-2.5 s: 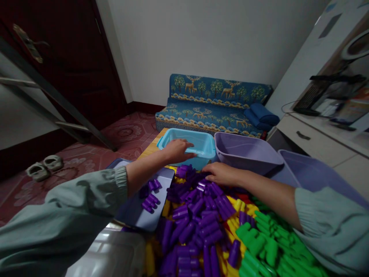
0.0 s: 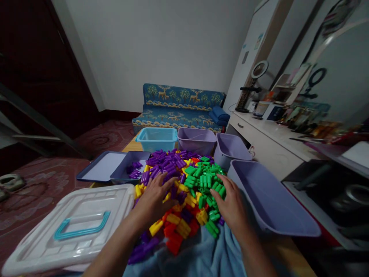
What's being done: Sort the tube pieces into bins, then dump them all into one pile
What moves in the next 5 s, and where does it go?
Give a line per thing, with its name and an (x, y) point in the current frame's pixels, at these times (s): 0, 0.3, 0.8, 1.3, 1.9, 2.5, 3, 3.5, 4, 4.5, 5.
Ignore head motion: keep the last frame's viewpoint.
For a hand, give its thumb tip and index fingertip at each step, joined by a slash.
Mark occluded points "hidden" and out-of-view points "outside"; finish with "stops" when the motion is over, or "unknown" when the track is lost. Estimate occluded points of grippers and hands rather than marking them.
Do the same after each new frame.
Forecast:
pile of colorful plastic tube pieces: (180, 192) (182, 191) (184, 189) (181, 193) (181, 192) (184, 188) (185, 186) (183, 194) stops
left hand: (173, 198)/(176, 177) (175, 189)/(167, 169) (181, 182)/(184, 163) (167, 185)/(166, 167) (178, 190)/(174, 163) (189, 177)/(183, 152) unknown
right hand: (213, 188)/(216, 174) (203, 190)/(211, 173) (186, 173)/(184, 160) (203, 182)/(205, 170) (182, 179)/(188, 167) (183, 163)/(184, 157) (189, 138)/(195, 128) (192, 139)/(194, 129) (192, 234)/(190, 193) (188, 220)/(179, 193) (185, 208)/(179, 184)

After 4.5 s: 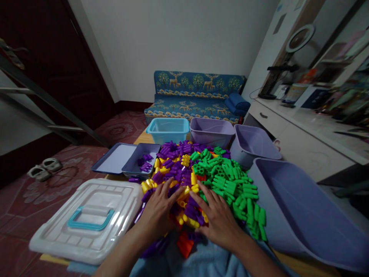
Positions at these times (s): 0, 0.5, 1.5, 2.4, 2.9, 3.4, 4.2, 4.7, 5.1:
left hand: (174, 221)/(185, 188) (177, 202)/(186, 179) (181, 180)/(176, 163) (193, 174)/(184, 149) (184, 169)/(182, 157) (190, 180)/(180, 162) (200, 180)/(194, 155) (193, 161)/(192, 141) (180, 233)/(188, 193)
right hand: (200, 222)/(191, 193) (197, 210)/(190, 182) (224, 175)/(236, 165) (184, 157)/(193, 142) (217, 154)/(219, 153) (210, 164)/(215, 168) (193, 167)/(196, 160) (206, 144)/(212, 134) (201, 240)/(196, 193)

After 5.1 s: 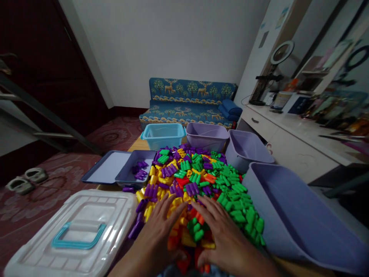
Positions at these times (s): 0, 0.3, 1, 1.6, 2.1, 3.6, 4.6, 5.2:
left hand: (177, 246)/(185, 202) (177, 229)/(188, 202) (186, 182)/(186, 168) (186, 184)/(188, 178) (188, 194)/(182, 178) (173, 245)/(185, 209) (183, 187)/(181, 172) (185, 192)/(180, 175)
right hand: (199, 252)/(194, 200) (200, 228)/(188, 203) (212, 179)/(211, 165) (219, 204)/(214, 189) (214, 197)/(217, 183) (216, 233)/(211, 204) (219, 183)/(218, 172) (214, 171)/(226, 170)

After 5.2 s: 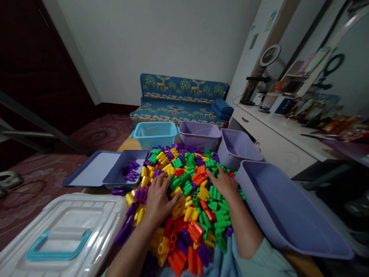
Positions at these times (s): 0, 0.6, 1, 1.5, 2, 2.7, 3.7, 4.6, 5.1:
left hand: (178, 192)/(174, 176) (176, 186)/(171, 173) (171, 191)/(157, 178) (181, 194)/(170, 170) (192, 172)/(175, 154) (162, 223)/(168, 210) outside/(173, 253) (165, 271)/(173, 252) outside/(176, 250)
right hand: (208, 170)/(218, 168) (182, 166)/(183, 160) (205, 169)/(211, 180) (191, 172)/(193, 172) (200, 155)/(196, 152) outside/(165, 270) outside/(217, 270) outside/(178, 246) (183, 274)/(169, 240)

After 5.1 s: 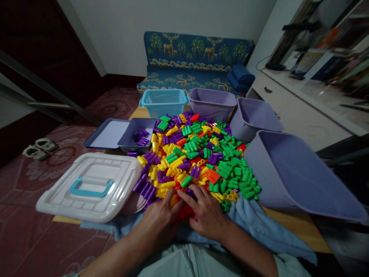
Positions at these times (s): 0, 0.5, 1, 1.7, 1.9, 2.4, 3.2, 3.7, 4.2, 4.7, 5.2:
left hand: (173, 218)/(185, 200) (177, 208)/(189, 201) (166, 166)/(171, 149) (149, 213)/(161, 190) (149, 212)/(166, 189) (154, 213)/(172, 187) (194, 147)/(200, 131) (145, 194)/(152, 184) (147, 196)/(155, 195) (169, 176)/(172, 162) (174, 199)/(181, 182)
right hand: (190, 216)/(179, 192) (192, 205)/(181, 191) (193, 168)/(191, 154) (175, 206)/(168, 190) (179, 204)/(170, 191) (183, 206)/(168, 194) (205, 146)/(199, 132) (209, 207)/(198, 201) (208, 215)/(201, 210) (219, 190)/(219, 180) (206, 203)/(202, 187)

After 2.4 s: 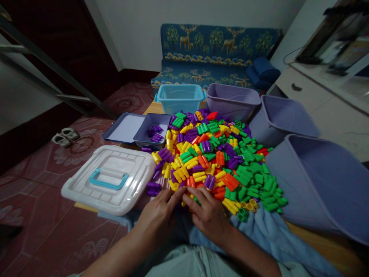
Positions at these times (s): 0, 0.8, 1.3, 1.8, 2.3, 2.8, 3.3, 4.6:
left hand: (166, 212)/(185, 188) (213, 148)/(221, 131) (159, 192)/(166, 183) (161, 194)/(168, 194) (186, 177)/(190, 163) (187, 200)/(196, 184) (198, 203)/(204, 185) (214, 164)/(221, 150)
right hand: (196, 209)/(181, 195) (226, 148)/(220, 133) (226, 215)/(214, 206) (223, 223)/(216, 215) (239, 198)/(240, 187) (221, 209)/(218, 192) (215, 208)/(209, 188) (227, 166)/(222, 150)

